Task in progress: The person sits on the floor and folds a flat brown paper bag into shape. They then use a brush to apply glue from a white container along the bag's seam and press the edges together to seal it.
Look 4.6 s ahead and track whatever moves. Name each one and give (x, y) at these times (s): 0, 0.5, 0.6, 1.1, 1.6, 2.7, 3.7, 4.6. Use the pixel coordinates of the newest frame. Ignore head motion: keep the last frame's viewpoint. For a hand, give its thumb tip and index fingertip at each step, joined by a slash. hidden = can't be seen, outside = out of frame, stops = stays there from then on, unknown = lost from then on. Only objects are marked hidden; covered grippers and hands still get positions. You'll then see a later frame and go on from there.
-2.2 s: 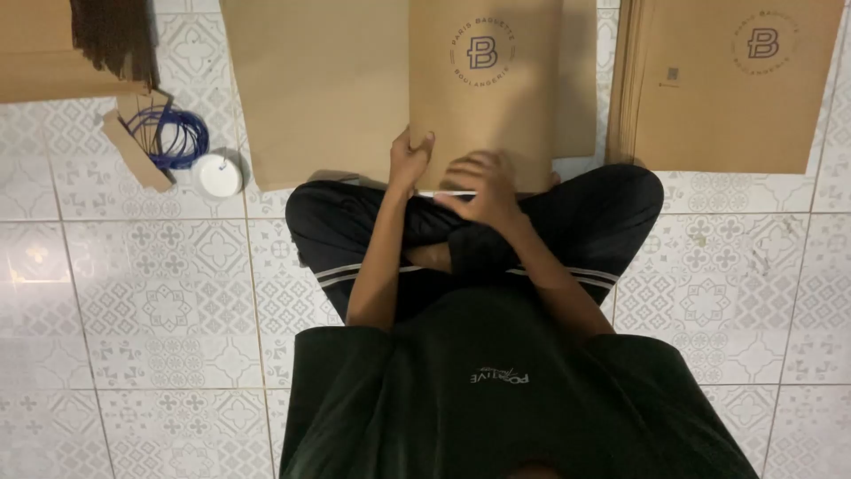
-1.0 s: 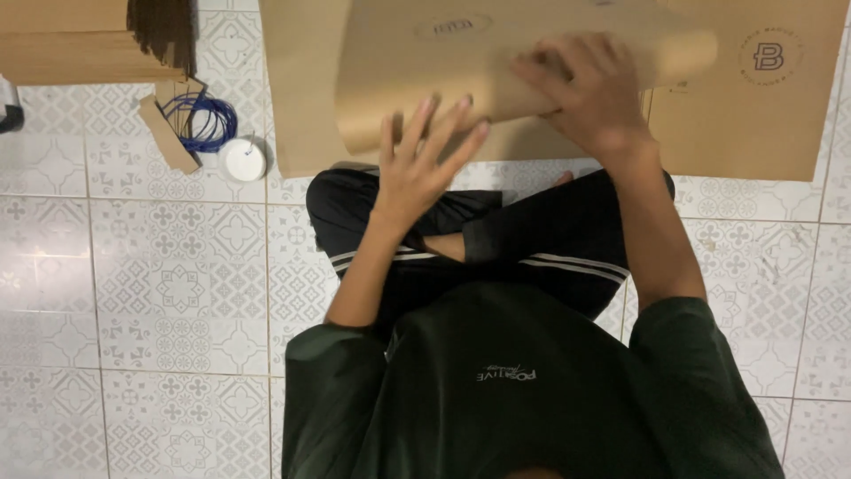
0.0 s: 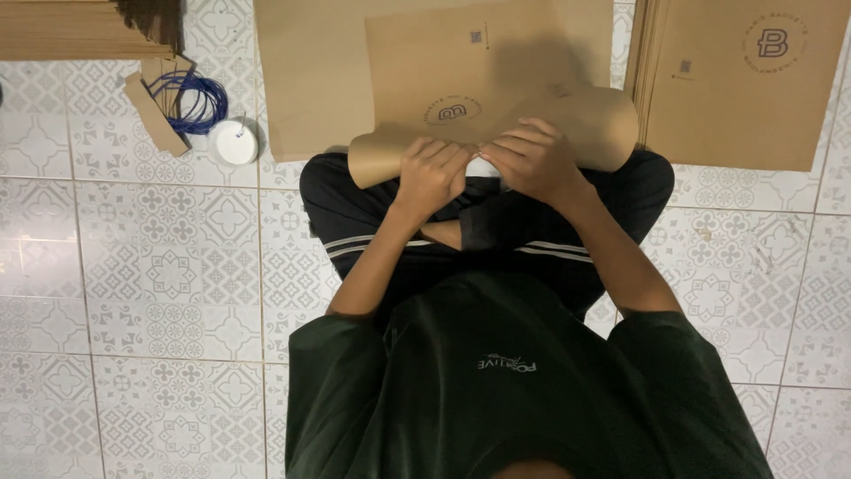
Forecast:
brown paper bag with logo: (485, 96) (484, 89) (488, 87) (496, 84) (497, 92) (502, 79) (480, 87) (479, 92)
left hand: (470, 151)/(471, 159) (471, 149)/(464, 159) (471, 146)/(466, 156) (489, 146)/(481, 156) (484, 149)/(478, 155) (447, 147)/(444, 150) (392, 136)/(396, 140) (348, 118)/(352, 128)
right hand: (485, 155)/(484, 151) (593, 134)/(596, 142) (622, 131)/(618, 139) (602, 132)/(596, 138) (505, 147)/(503, 147) (453, 150)/(450, 150) (492, 138)/(496, 145) (611, 138)/(612, 139)

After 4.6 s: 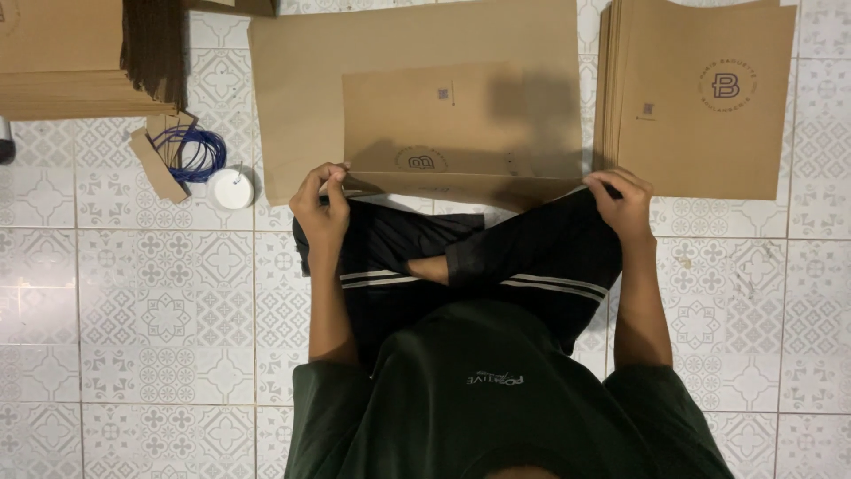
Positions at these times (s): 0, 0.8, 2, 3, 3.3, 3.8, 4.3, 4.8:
brown paper bag with logo: (459, 140) (479, 142) (457, 88) (458, 92) (459, 100) (461, 107) (466, 137) (450, 157)
left hand: (339, 167)/(343, 175) (371, 182)/(371, 177) (347, 80)/(330, 69) (410, 134)/(363, 94) (446, 192)/(450, 145) (438, 160)/(438, 158) (453, 177)/(444, 180) (430, 184)/(421, 195)
right hand: (584, 175)/(584, 176) (630, 150)/(634, 151) (563, 88)/(572, 68) (578, 119)/(596, 94) (468, 182)/(471, 129) (481, 157)/(482, 147) (459, 175)/(461, 173) (509, 177)/(511, 177)

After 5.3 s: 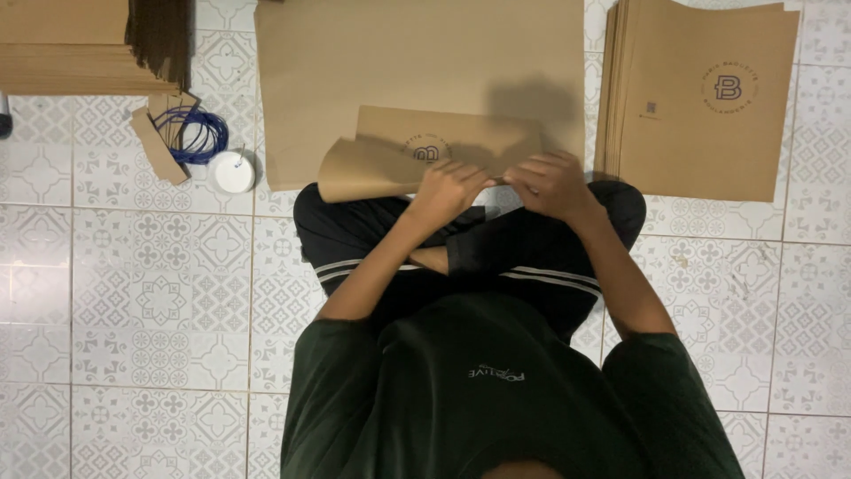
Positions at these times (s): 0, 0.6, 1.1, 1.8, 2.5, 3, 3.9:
brown paper bag with logo: (449, 150) (452, 156) (456, 158) (536, 150) (531, 140) (547, 149) (518, 150)
left hand: (492, 178)/(486, 180) (498, 181)/(482, 190) (548, 183)/(541, 183) (507, 218)/(501, 193) (515, 174)/(518, 177) (430, 166)/(433, 173) (458, 173)/(459, 173)
right hand: (506, 177)/(506, 176) (561, 171)/(562, 175) (563, 166)/(565, 177) (656, 151)/(653, 160) (537, 167)/(539, 169) (563, 161)/(567, 161) (472, 173)/(474, 168)

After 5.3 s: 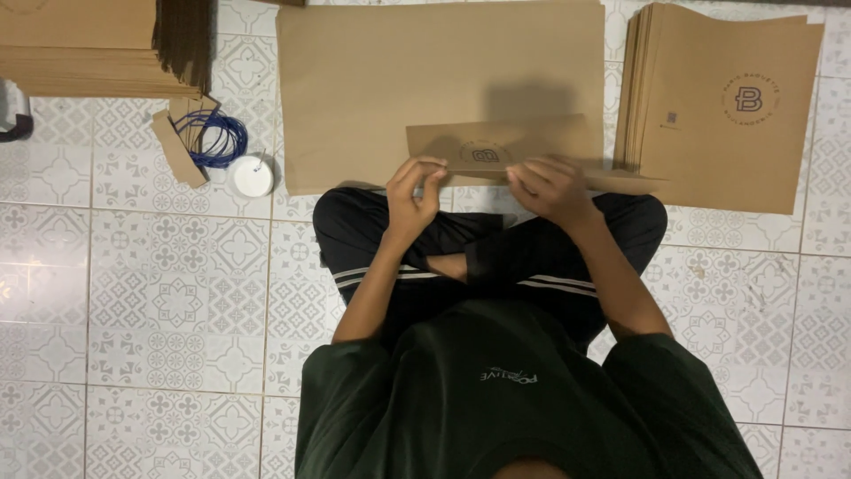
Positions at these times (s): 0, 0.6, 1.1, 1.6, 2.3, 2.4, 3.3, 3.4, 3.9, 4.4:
brown paper bag with logo: (509, 150) (507, 152) (493, 153) (507, 153) (485, 159) (481, 155) (479, 153) (479, 156) (477, 106) (471, 74)
left hand: (442, 166)/(446, 173) (426, 157)/(416, 132) (514, 187)/(506, 186) (441, 190)/(436, 190) (480, 193)/(481, 196) (481, 192)/(482, 191) (389, 186)/(370, 188) (399, 198)/(381, 183) (385, 135)/(370, 114) (411, 125)/(381, 94)
right hand: (510, 172)/(514, 177) (570, 178)/(569, 182) (527, 182)/(525, 184) (561, 174)/(562, 179) (507, 196)/(504, 194) (518, 194)/(525, 198) (572, 216)/(573, 218) (569, 215)/(567, 218) (574, 131)/(575, 142) (543, 138)/(542, 121)

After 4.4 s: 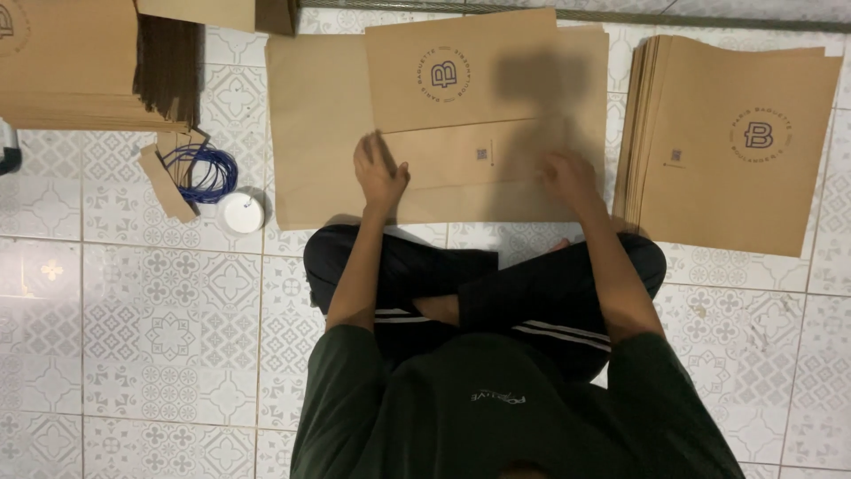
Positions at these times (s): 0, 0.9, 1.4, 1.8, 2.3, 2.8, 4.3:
brown paper bag with logo: (468, 106) (473, 124) (475, 126) (472, 126) (490, 153) stops
small glue brush: (249, 204) (249, 204) (249, 204) (249, 204) (249, 204) (254, 199) (281, 166)
left hand: (405, 161)/(374, 131) (445, 227)/(441, 203) (438, 206)/(419, 159) (382, 202)/(368, 173) (286, 238)/(254, 232) (273, 218)/(217, 213) (338, 237)/(318, 216)
right hand: (540, 177)/(540, 159) (496, 242)/(500, 210) (469, 182)/(472, 167) (513, 219)/(499, 206) (420, 231)/(424, 208) (264, 194)/(267, 184) (306, 149)/(309, 149)

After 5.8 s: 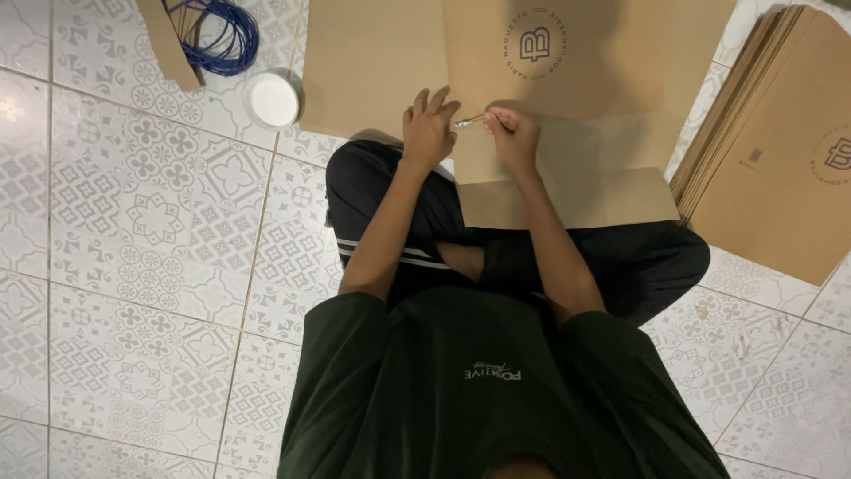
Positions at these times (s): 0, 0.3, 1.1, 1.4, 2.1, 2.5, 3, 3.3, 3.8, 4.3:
small glue brush: (473, 118) (480, 118) (478, 122) (472, 121) (549, 119) (518, 121) (539, 119) (534, 122) (480, 125) (475, 125)
left hand: (452, 139)/(458, 106) (450, 135)/(458, 105) (454, 143)/(458, 105) (455, 141)/(458, 106) (465, 146)/(458, 103) (460, 143)/(456, 103) (456, 140)/(458, 105) (467, 145)/(460, 95) stops
right hand: (486, 115)/(489, 110) (499, 114)/(499, 110) (496, 117)/(497, 112) (486, 115)/(484, 111) (568, 112)/(566, 111) (529, 118)/(528, 114) (551, 119)/(552, 114) (548, 122)/(540, 128) (487, 120)/(486, 115) (484, 120)/(483, 120)

